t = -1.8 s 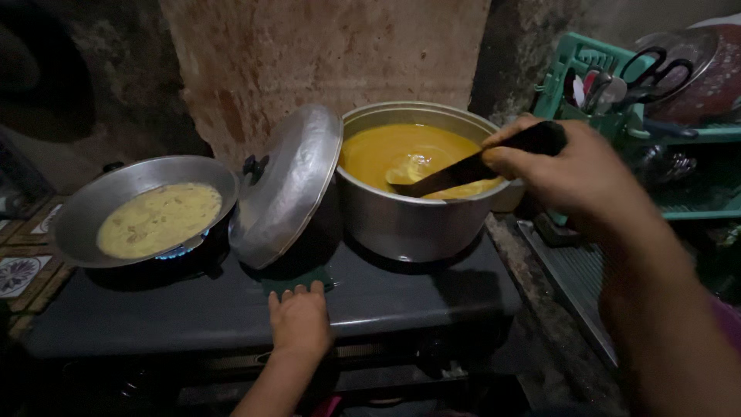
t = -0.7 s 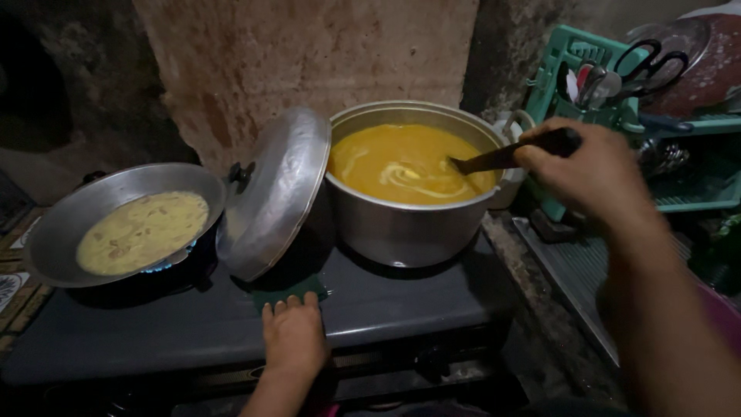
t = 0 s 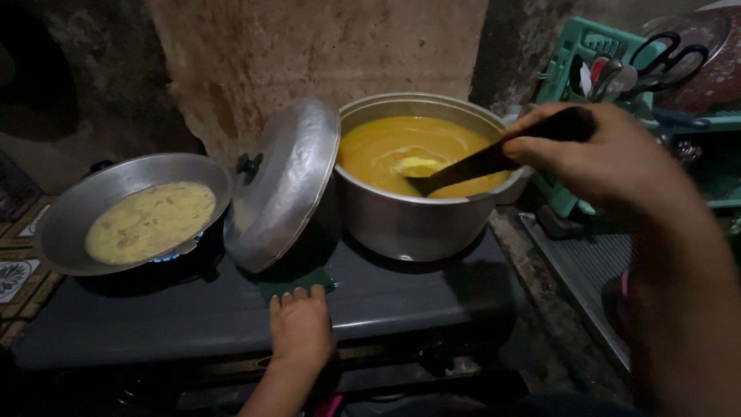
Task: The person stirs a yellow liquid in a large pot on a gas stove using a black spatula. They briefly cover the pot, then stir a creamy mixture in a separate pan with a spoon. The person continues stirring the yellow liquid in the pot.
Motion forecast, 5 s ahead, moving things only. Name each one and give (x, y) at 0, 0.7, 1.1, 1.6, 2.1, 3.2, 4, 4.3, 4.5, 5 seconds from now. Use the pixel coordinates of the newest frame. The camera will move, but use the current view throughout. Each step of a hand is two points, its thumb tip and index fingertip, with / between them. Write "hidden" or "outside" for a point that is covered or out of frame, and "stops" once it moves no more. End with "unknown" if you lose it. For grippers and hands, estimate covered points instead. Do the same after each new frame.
black spatula: (486, 161) (474, 148) (520, 144) (518, 150) (435, 156) (530, 145) (449, 149) (438, 150) (457, 146) (523, 145)
right hand: (516, 148)/(515, 145) (488, 149)/(493, 136) (548, 140)/(552, 129) (557, 123)/(558, 120) (455, 147)/(454, 136) (553, 133)/(564, 122) (476, 132)/(475, 127) (457, 145)/(459, 134) (473, 147)/(478, 134) (548, 128)/(550, 129)

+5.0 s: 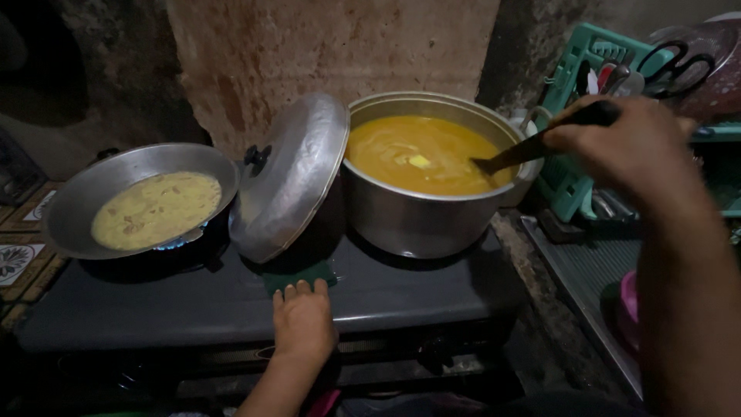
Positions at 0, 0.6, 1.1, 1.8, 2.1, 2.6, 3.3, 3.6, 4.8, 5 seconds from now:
black spatula: (530, 148) (534, 143) (454, 156) (510, 148) (556, 143) (476, 152) (480, 147) (539, 143) (451, 151) (477, 148)
right hand: (556, 133)/(558, 133) (582, 102)/(582, 108) (480, 148)/(487, 140) (527, 144)/(533, 137) (600, 118)/(609, 122) (509, 135)/(510, 131) (496, 148)/(500, 139) (570, 130)/(579, 131) (469, 150)/(472, 140) (488, 146)/(496, 137)

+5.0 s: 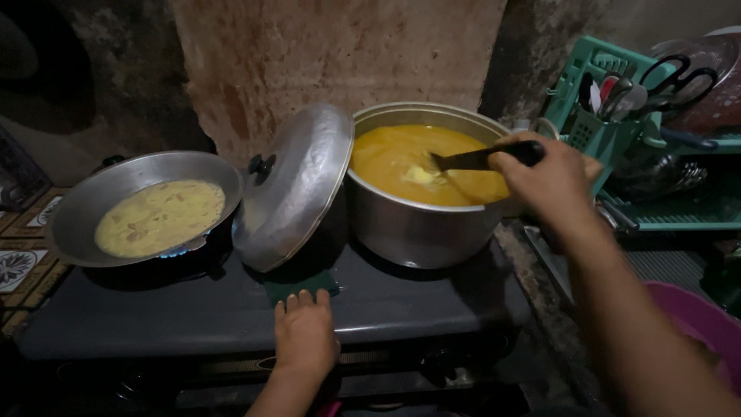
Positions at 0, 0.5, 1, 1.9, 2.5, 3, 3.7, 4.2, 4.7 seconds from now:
black spatula: (479, 159) (565, 157) (513, 164) (497, 159) (539, 160) (456, 164) (524, 155) (540, 157) (457, 161)
right hand: (491, 157)/(498, 148) (609, 140)/(614, 138) (548, 138)/(547, 134) (513, 158)/(514, 151) (581, 126)/(578, 129) (481, 163)/(482, 152) (548, 143)/(548, 141) (577, 120)/(575, 117) (480, 157)/(479, 147)

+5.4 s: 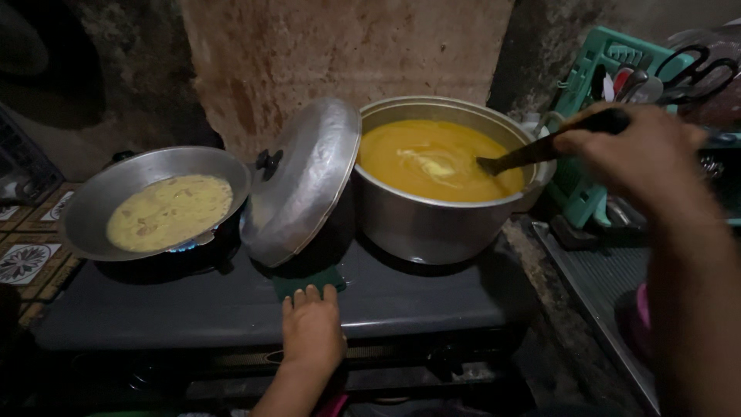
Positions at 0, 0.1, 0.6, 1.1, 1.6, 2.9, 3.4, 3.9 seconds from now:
black spatula: (541, 149) (552, 151) (532, 158) (460, 156) (517, 150) (468, 153) (553, 163) (540, 172)
right hand: (568, 139)/(567, 137) (593, 141)/(599, 136) (592, 131)/(591, 132) (484, 151)/(484, 140) (539, 148)/(537, 143) (483, 152)/(489, 140) (585, 152)/(585, 145) (576, 156)/(572, 155)

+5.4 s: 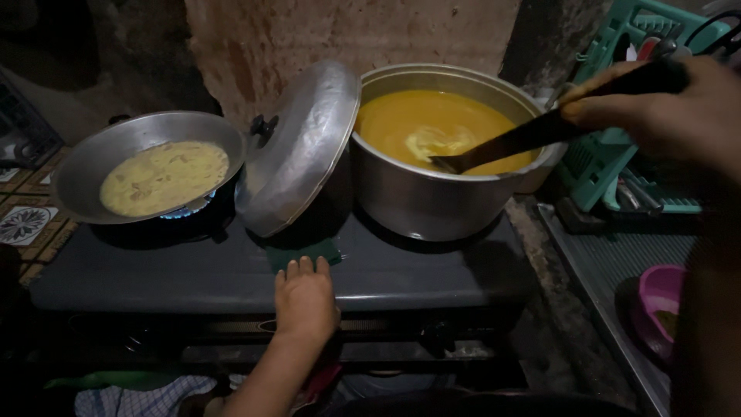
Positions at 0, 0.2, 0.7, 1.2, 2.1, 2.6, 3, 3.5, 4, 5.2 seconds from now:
black spatula: (533, 133) (500, 128) (480, 126) (560, 133) (473, 130) (528, 130) (587, 131) (510, 136) (472, 132) (520, 142)
right hand: (590, 117)/(585, 108) (536, 110)/(536, 105) (492, 126)/(499, 111) (598, 127)/(596, 125) (498, 128)/(496, 116) (554, 125)/(556, 115) (614, 104)/(609, 99) (549, 119)/(544, 114) (496, 134)/(498, 122) (569, 129)/(565, 124)

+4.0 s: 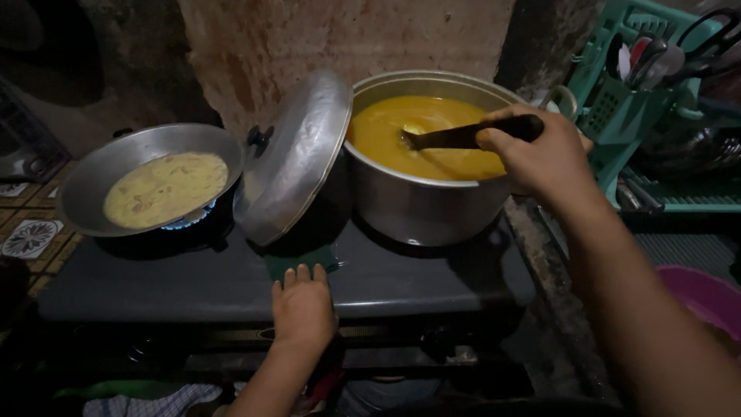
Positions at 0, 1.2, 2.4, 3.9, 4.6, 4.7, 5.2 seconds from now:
black spatula: (463, 137) (510, 145) (563, 135) (559, 136) (462, 139) (463, 137) (538, 134)
right hand: (486, 138)/(489, 125) (558, 131)/(555, 126) (602, 110)/(595, 105) (604, 115)/(602, 111) (484, 138)/(484, 126) (488, 140)/(490, 126) (567, 130)/(575, 123)

